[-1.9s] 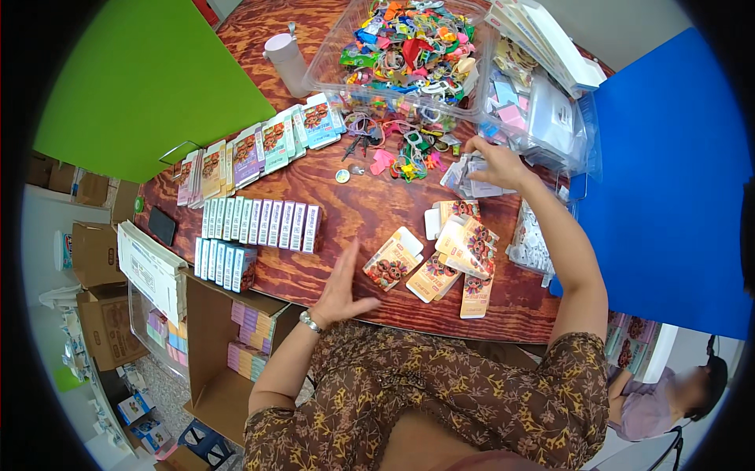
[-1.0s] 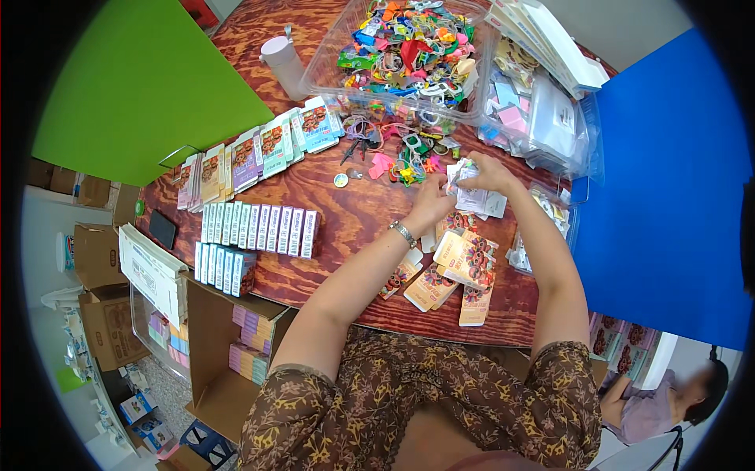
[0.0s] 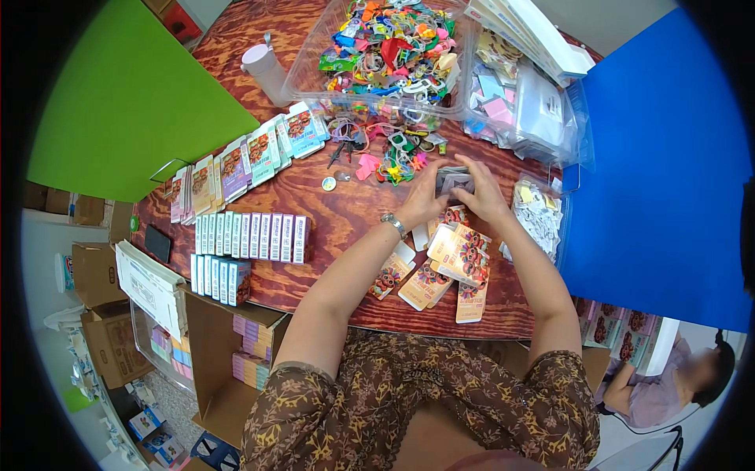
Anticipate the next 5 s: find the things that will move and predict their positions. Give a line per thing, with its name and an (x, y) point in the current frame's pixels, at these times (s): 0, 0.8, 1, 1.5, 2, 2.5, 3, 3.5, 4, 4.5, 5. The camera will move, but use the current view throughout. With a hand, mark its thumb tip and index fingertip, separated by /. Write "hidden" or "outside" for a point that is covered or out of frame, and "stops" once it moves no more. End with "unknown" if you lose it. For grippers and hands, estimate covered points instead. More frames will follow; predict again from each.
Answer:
large stack of pastel card packets: hidden hidden hidden hidden hidden hidden hidden hidden (499, 73) (502, 62) (532, 54)
left hand: (448, 196)/(446, 161) (349, 227)/(343, 211) (351, 236)/(347, 224) (352, 243)/(348, 232) (351, 246)/(348, 236) (351, 246)/(348, 236) (349, 247)/(346, 237) (353, 245)/(349, 234) (354, 241)/(351, 231) stops
right hand: (455, 194)/(457, 156) (497, 110)/(497, 99) (493, 104)/(491, 94) (477, 94)/(492, 66) (471, 96)/(484, 63) (480, 84)/(480, 62) (486, 75)/(487, 59) (492, 73)/(492, 63) (504, 79)/(497, 51) (513, 55)/(524, 34) (553, 50)/(560, 34)

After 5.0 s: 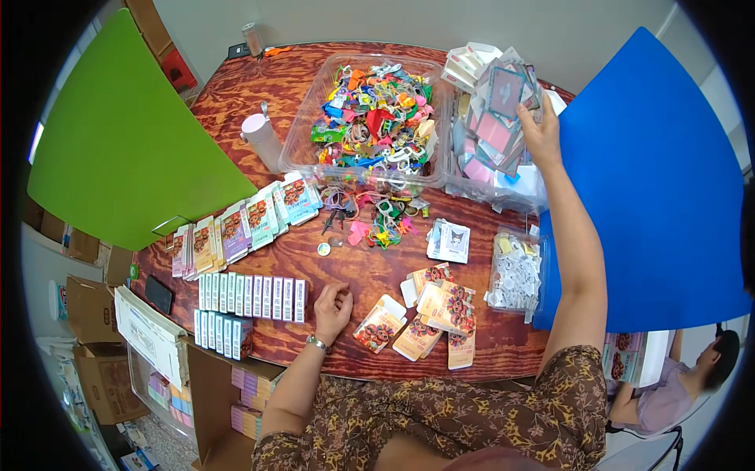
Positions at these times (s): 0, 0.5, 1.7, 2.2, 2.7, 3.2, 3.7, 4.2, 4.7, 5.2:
large stack of pastel card packets: (500, 112) (403, 194) (390, 256) (388, 260) (379, 257) (461, 219) (471, 218) (456, 223) (449, 226) (449, 226)
white card packet with gray back: hidden hidden (375, 232) (375, 232) (375, 232) (381, 235) (382, 231) (384, 235) (415, 245) (425, 263)
left hand: (349, 294)/(346, 285) (394, 223)/(356, 175) (381, 266)/(365, 234) (388, 269)/(365, 233) (380, 264)/(367, 232) (377, 243)/(366, 212) (370, 236)/(366, 228) (370, 244)/(365, 240) (397, 250)/(396, 245) (394, 335)/(373, 293)
right hand: (519, 105)/(525, 87) (426, 205)/(425, 169) (408, 271)/(397, 242) (400, 282)/(382, 245) (399, 264)/(377, 250) (463, 217)/(471, 185) (472, 219)/(489, 196) (458, 214)/(479, 211) (429, 242)/(429, 223) (442, 265)/(444, 256)

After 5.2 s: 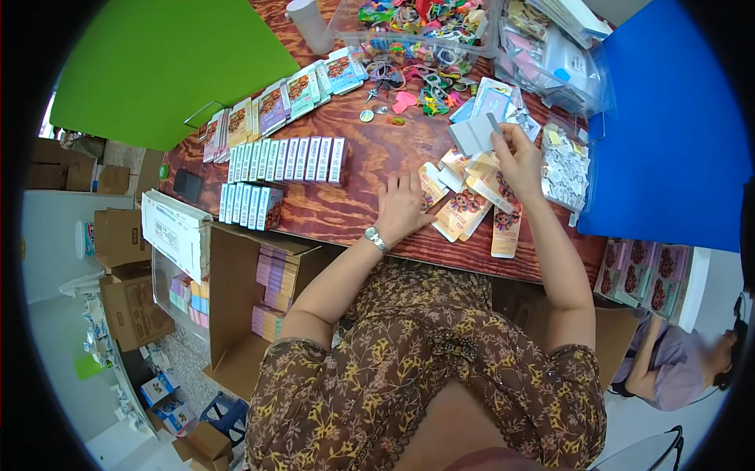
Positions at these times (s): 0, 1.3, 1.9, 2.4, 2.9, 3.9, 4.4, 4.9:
white card packet with gray back: (474, 134) (404, 173) (404, 172) hidden hidden hidden hidden hidden
orange printed carton: (427, 190) (400, 176) (399, 175) (394, 183) stops
pink plastic toy: (403, 101) (403, 101) (401, 126) (401, 159) hidden hidden hidden hidden
small yellow packet: hidden hidden hidden hidden hidden (555, 134) (566, 151) (569, 173)
left hand: (433, 217)/(416, 166) (413, 196)/(388, 160) (413, 194)/(382, 160) (407, 197)/(370, 162) (411, 198)/(381, 163) stops
right hand: (493, 135)/(494, 129) (416, 108)/(411, 101) (408, 123)/(402, 117) (407, 160)/(402, 144) (415, 189)/(406, 178) (555, 139)/(562, 142) (567, 155)/(572, 154) (562, 174)/(570, 173)

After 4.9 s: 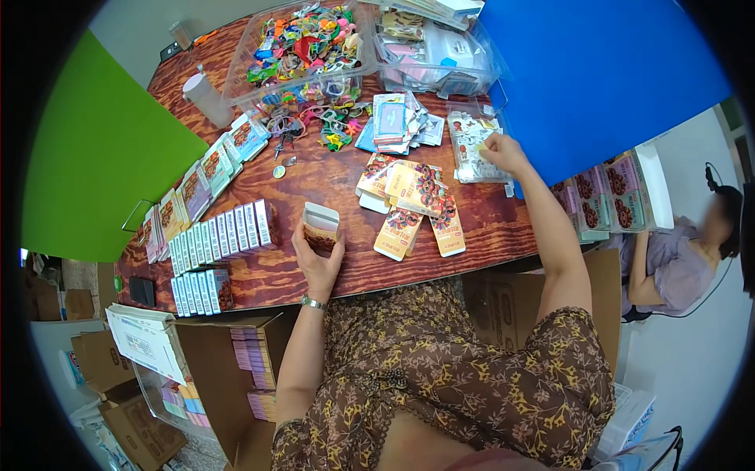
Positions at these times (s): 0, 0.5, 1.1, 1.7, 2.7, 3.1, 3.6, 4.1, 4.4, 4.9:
orange printed carton: (320, 228) (337, 221) (324, 226) (327, 236) (320, 241) (318, 242) (325, 243) (321, 244) (318, 243) (242, 280)
small yellow packet: (485, 150) (364, 180) hidden hidden hidden hidden hidden hidden hidden hidden
left hand: (339, 237)/(304, 219) (350, 232)/(315, 212) (346, 236)/(296, 221) (345, 249)/(311, 230) (321, 249)/(313, 242) (321, 248)/(309, 238) (320, 253)/(318, 243) (325, 254)/(319, 243) (316, 254)/(311, 242) (237, 279)/(230, 265)
right hand: (479, 154)/(487, 149) (366, 183)/(366, 172) (342, 233)/(327, 217) (347, 239)/(338, 229) (336, 236)/(328, 231) (339, 242)/(323, 238) (348, 245)/(324, 229) (346, 240)/(324, 235) (344, 240)/(321, 227) (424, 210)/(405, 167)

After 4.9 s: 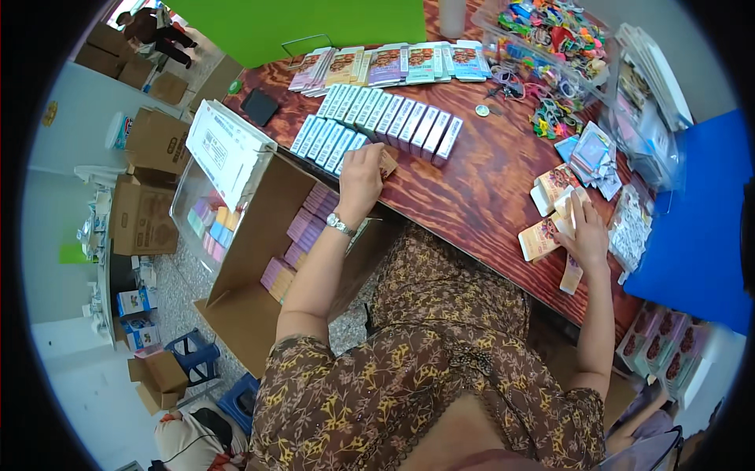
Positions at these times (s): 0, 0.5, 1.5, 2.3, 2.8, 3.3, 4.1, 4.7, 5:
orange printed carton: (385, 164) (364, 162) stops
orange printed carton: (572, 210) (528, 198) (498, 187) (498, 183) (491, 186) (492, 186) (492, 185) stops
blue-bordered card packet: (591, 151) (591, 151) (596, 147) (508, 175) (494, 182) (495, 183) (494, 181) (492, 172) hidden
blue loop trinket: hidden hidden hidden hidden hidden (545, 112) (530, 129) (516, 126) (498, 161)
left hand: (379, 159)/(383, 143) (493, 240)/(489, 166) (502, 207)/(491, 170) (497, 201)/(488, 164) (495, 207)/(482, 165) (494, 210)/(480, 166) (495, 208)/(480, 165) (495, 201)/(476, 161) (495, 199)/(480, 164)
right hand: (561, 237)/(577, 193) (518, 228)/(540, 165) (602, 151)/(612, 136) (527, 187)/(524, 174) (544, 116)/(549, 110) (551, 111)/(553, 111) (534, 119)/(530, 114) (517, 121)/(517, 111) (504, 153)/(501, 143)

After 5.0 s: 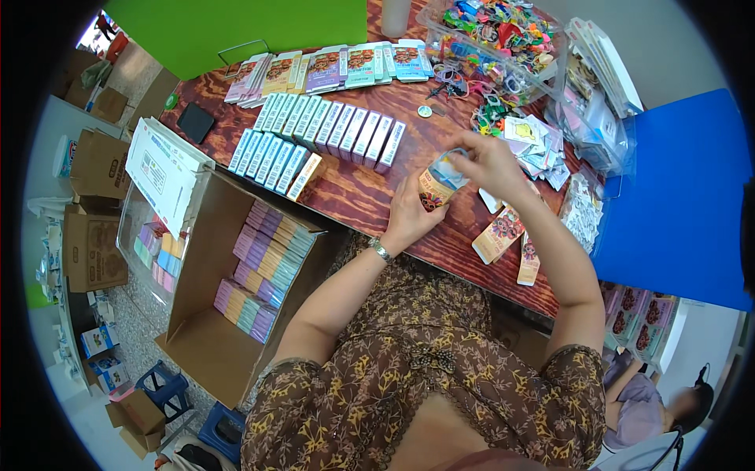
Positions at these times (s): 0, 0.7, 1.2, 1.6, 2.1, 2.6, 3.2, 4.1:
orange printed carton: (440, 185) (429, 184) (422, 187) (420, 187) (419, 188) (423, 187) (456, 190) (441, 200)
small white packet: hidden hidden hidden hidden (577, 211) (569, 214) (473, 180) hidden
left hand: (444, 203)/(427, 169) (446, 209)/(425, 175) (433, 207)/(416, 167) (432, 206)/(415, 166) (430, 207)/(412, 166) (434, 206)/(415, 165) (458, 206)/(448, 167) (433, 211)/(430, 188)
right hand: (452, 158)/(449, 148) (486, 192)/(484, 178) (566, 204)/(571, 205) (576, 205)/(578, 205) (573, 209)/(574, 209) (566, 217)/(572, 214) (475, 187)/(477, 174) (458, 203)/(453, 193)

